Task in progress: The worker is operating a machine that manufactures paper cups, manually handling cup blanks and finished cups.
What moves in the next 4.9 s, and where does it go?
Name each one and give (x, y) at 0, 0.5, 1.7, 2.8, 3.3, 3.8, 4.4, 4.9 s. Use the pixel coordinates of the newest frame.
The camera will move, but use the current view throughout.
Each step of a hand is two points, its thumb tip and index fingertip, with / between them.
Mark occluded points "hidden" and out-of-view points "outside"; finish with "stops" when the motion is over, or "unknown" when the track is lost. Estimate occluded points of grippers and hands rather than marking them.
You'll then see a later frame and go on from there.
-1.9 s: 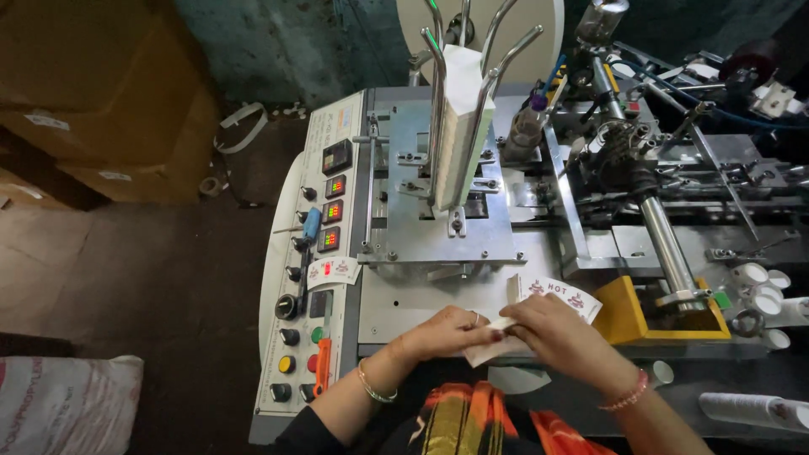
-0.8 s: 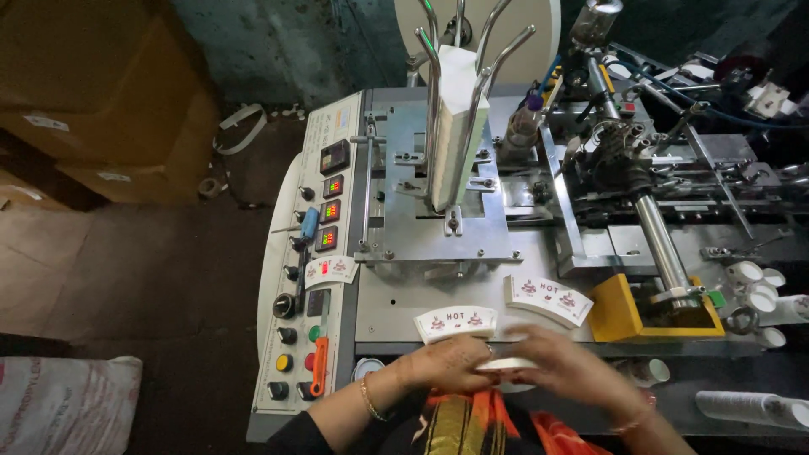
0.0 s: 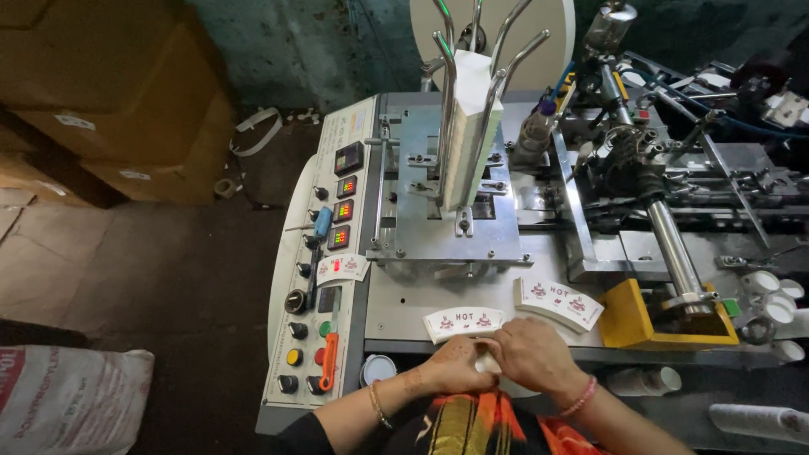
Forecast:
thin bundle of cup blanks: (487, 360) (475, 320) hidden hidden hidden hidden hidden hidden
thin bundle of cup blanks: (559, 301) (559, 301) (514, 362) (477, 338) (474, 325) hidden hidden hidden
thin bundle of cup blanks: hidden hidden (562, 305) (562, 305) (562, 305) (551, 294) (504, 365) (500, 367)
left hand: (496, 382)/(499, 361) (472, 320)/(466, 325) (494, 378)/(494, 366) (478, 358)/(485, 344) (472, 346)/(459, 313) (473, 314)/(468, 310) (499, 388)/(505, 374) (502, 386)/(497, 356)
right hand: (486, 344)/(501, 347) (494, 308)/(486, 302) (518, 374)/(510, 351) (477, 337)/(491, 329) (489, 321)/(492, 318) (562, 321)/(562, 305) (518, 377)/(511, 360) (504, 378)/(492, 344)

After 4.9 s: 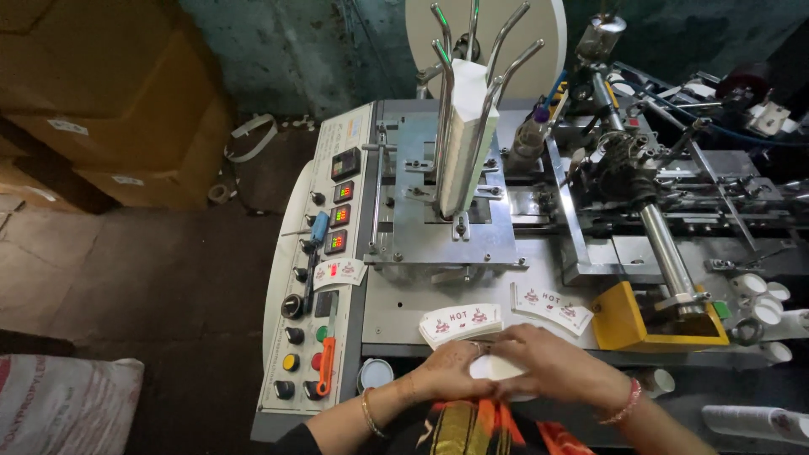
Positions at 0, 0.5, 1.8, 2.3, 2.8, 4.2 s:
stack of printed paper cup blanks: (460, 324) (460, 324) (460, 324) (460, 324) (460, 324) (480, 334)
thin bundle of cup blanks: (496, 369) (476, 344) hidden hidden hidden hidden
thin bundle of cup blanks: (551, 306) (551, 306) (494, 352) (494, 365) (492, 365) hidden
left hand: (498, 389)/(493, 359) (477, 364)/(482, 349) (493, 363)/(504, 359) (496, 395)/(486, 377) (480, 380)/(486, 358) (461, 335)/(471, 309)
right hand: (500, 381)/(488, 347) (479, 344)/(499, 345) (505, 381)/(515, 368) (518, 381)/(511, 374) (512, 384)/(495, 357) (496, 355)/(487, 309)

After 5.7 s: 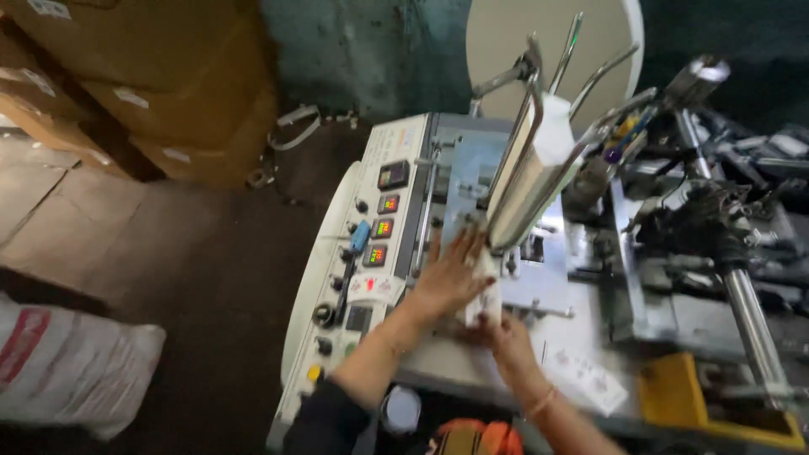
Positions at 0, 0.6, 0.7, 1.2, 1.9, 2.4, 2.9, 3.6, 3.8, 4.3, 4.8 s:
stack of printed paper cup blanks: (484, 291) (538, 183) (572, 115) (546, 92) (546, 92) (547, 98) hidden hidden hidden hidden hidden
left hand: (497, 284)/(485, 233) (405, 270)/(416, 254) (406, 275)/(419, 271) (438, 301)/(438, 301) (492, 114)/(493, 129) (502, 113)/(503, 126) (484, 188)/(475, 193) (625, 421)/(623, 414) outside outside outside
right hand: (489, 318)/(479, 316) (565, 232)/(591, 203) (588, 171)/(630, 139) (575, 135)/(590, 136) (571, 134)/(580, 89) (555, 157)/(564, 128) (712, 395)/(719, 384) outside outside outside outside

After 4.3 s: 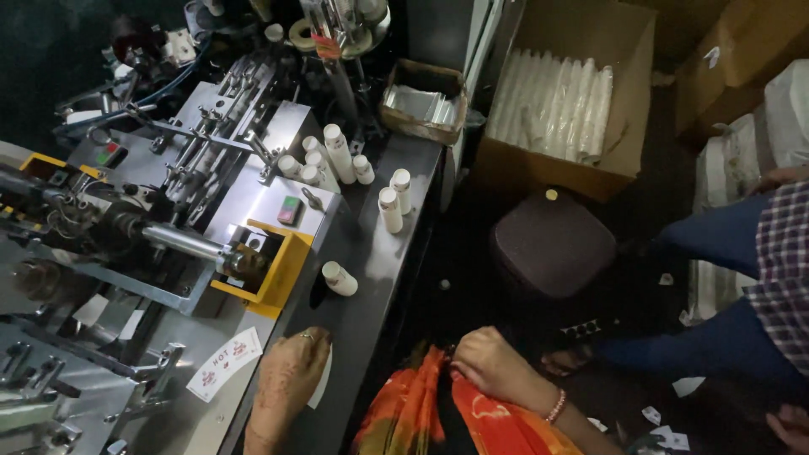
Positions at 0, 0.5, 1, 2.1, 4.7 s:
left hand: (326, 339)/(325, 339) (351, 324)/(348, 328) (469, 334)/(474, 341) (512, 289)/(518, 298) (482, 295)/(483, 292)
right hand: (454, 369)/(459, 365) (464, 364)/(468, 360) (511, 343)/(503, 336) (526, 290)/(512, 284) unknown

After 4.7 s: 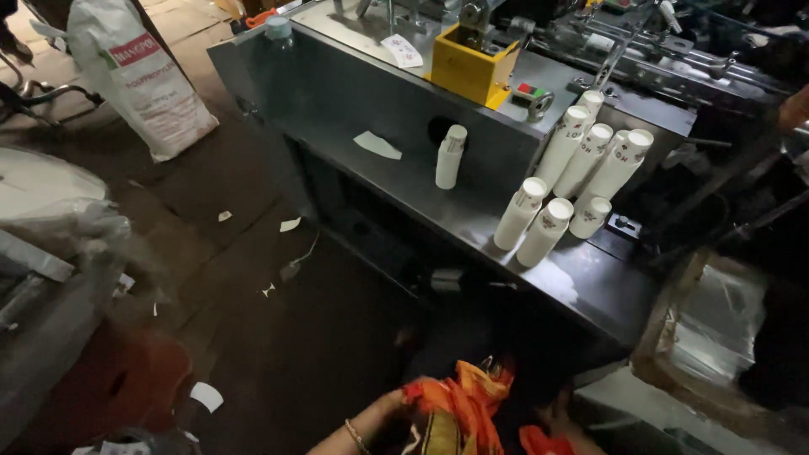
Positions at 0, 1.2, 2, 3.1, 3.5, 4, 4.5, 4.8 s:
short stack of paper cups: (590, 216) (590, 216) (566, 216) hidden hidden hidden hidden hidden
tall stack of paper cups: (614, 169) (614, 169) (614, 169) (570, 218) (546, 220) (532, 209) (528, 202) (525, 202)
left hand: (431, 404)/(435, 410) (495, 254)/(497, 227) (471, 252)/(471, 239) (547, 278)/(537, 254) (528, 275)/(518, 254) (506, 256)/(499, 259) (506, 238)/(512, 233) (510, 240)/(516, 230)

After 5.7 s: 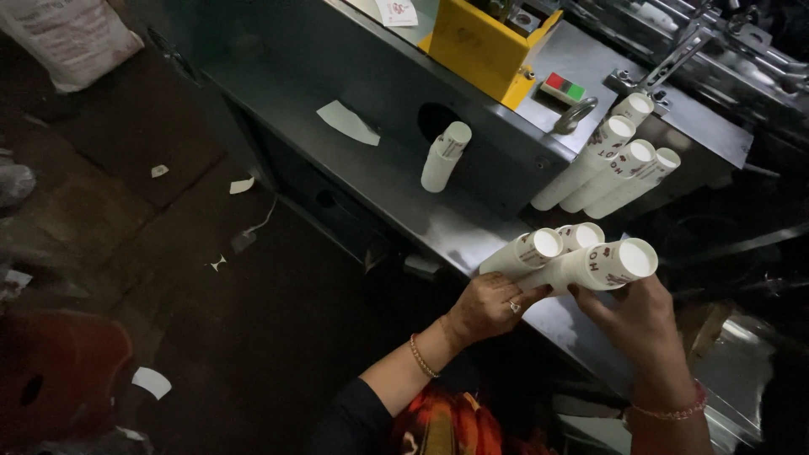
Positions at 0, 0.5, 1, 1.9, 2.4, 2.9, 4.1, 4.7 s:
tall stack of paper cups: (588, 269) (724, 281) (666, 145) hidden hidden hidden hidden hidden
tall stack of paper cups: (607, 176) (607, 176) (616, 182) (621, 307) (577, 274) (594, 273) (559, 282) (559, 282)
tall stack of paper cups: (633, 182) (633, 182) (633, 182) (633, 182) (633, 182) (633, 182) (676, 176) (650, 324)
left hand: (537, 294)/(552, 288) (532, 297)/(554, 287) (526, 328)/(532, 322) (568, 330)/(561, 293) (510, 295)/(502, 295) (526, 293)/(533, 288) (522, 326)/(536, 314) (590, 350)/(591, 309)
right hand: (573, 289)/(592, 261) (685, 295)/(727, 267) (648, 160)/(689, 134) (612, 335)/(635, 286) (564, 291)/(588, 268) (577, 290)/(601, 269) (662, 183)/(694, 158) (631, 353)/(628, 312)

